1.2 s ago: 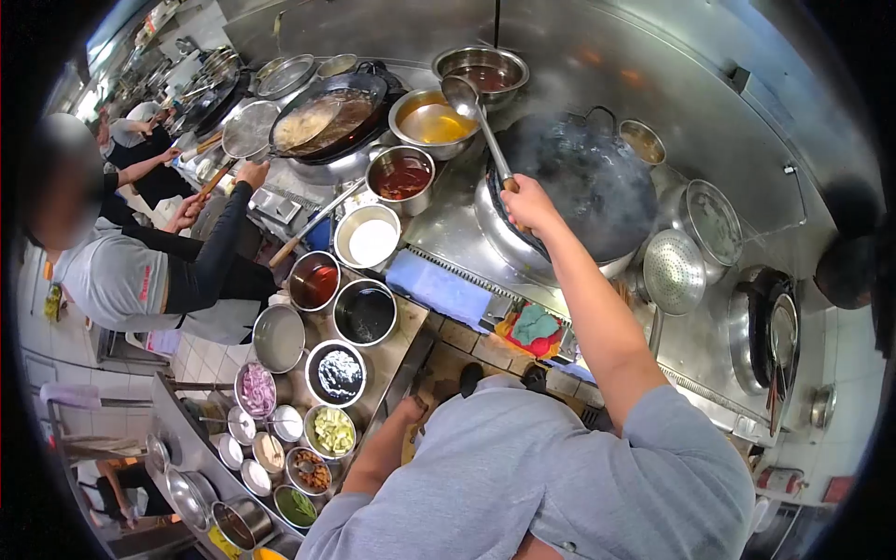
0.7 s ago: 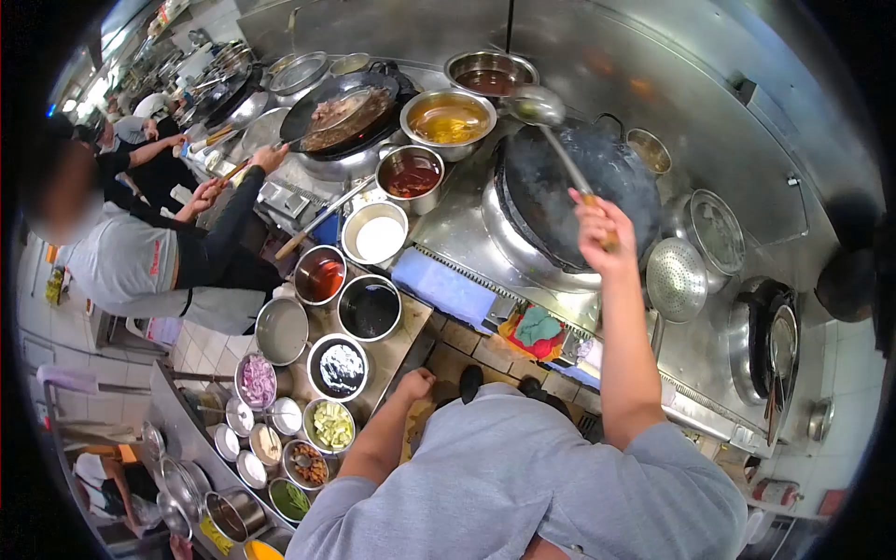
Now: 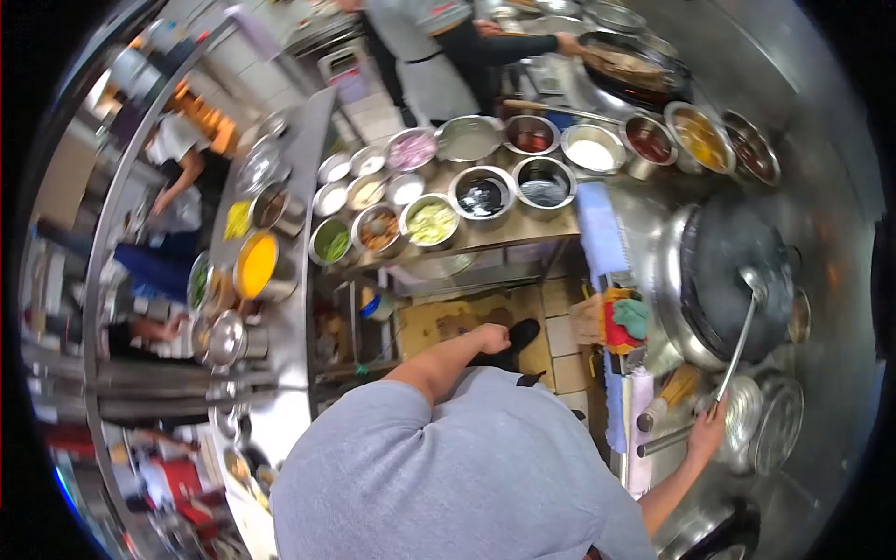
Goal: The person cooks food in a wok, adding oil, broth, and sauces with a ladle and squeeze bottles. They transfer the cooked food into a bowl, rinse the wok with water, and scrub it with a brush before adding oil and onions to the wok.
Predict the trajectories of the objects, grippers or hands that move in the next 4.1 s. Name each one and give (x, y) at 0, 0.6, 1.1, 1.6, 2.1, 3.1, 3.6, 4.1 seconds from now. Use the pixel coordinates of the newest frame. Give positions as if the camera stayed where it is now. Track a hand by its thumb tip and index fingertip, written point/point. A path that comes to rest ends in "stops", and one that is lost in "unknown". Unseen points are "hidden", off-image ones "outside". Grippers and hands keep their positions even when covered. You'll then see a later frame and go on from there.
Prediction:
steel wok ladle with wooden grip: (741, 340) (724, 329) stops
large deep steel ladle with wooden handle: hidden hidden (189, 324) (189, 324) (189, 324) outside hidden hidden
left hand: (510, 345)/(503, 344) (401, 377)/(401, 381) (375, 440)/(382, 444) (439, 432)/(449, 432) (373, 389)/(383, 386) outside unknown
right hand: (703, 414)/(727, 391) (512, 263)/(515, 240) (388, 151)/(389, 143) (415, 158)/(405, 139) (424, 156)/(414, 146) (232, 243)/(233, 240) unknown

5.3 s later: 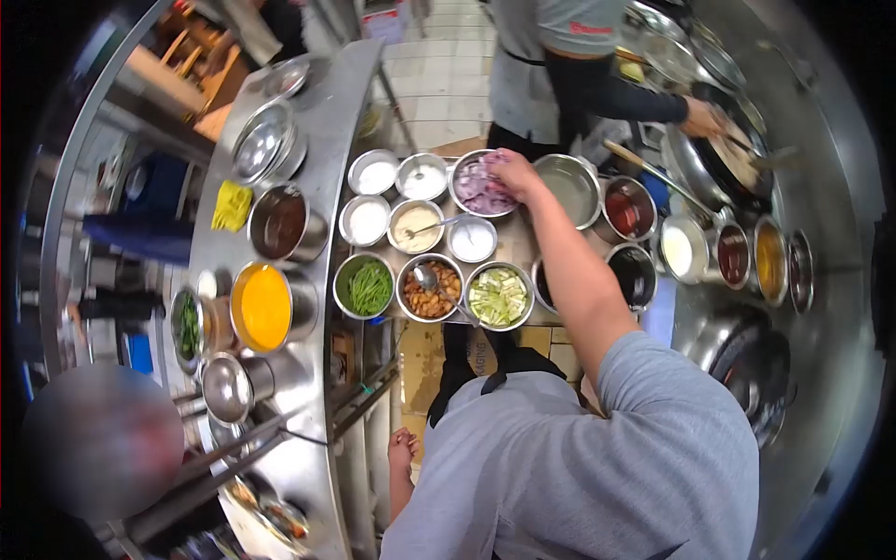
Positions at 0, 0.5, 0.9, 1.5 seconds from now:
steel wok ladle with wooden grip: (714, 450) (714, 450) (718, 458) (724, 471)
handful of chopped red onion: (491, 171) (656, 227) (751, 419) (747, 455)
left hand: (407, 431)/(408, 428) (401, 367)/(402, 368) (417, 348)/(411, 350) (549, 395)/(544, 393)
right hand: (484, 168)/(484, 157) (674, 238)/(675, 229) (758, 420)/(760, 421) (689, 494)/(688, 488)

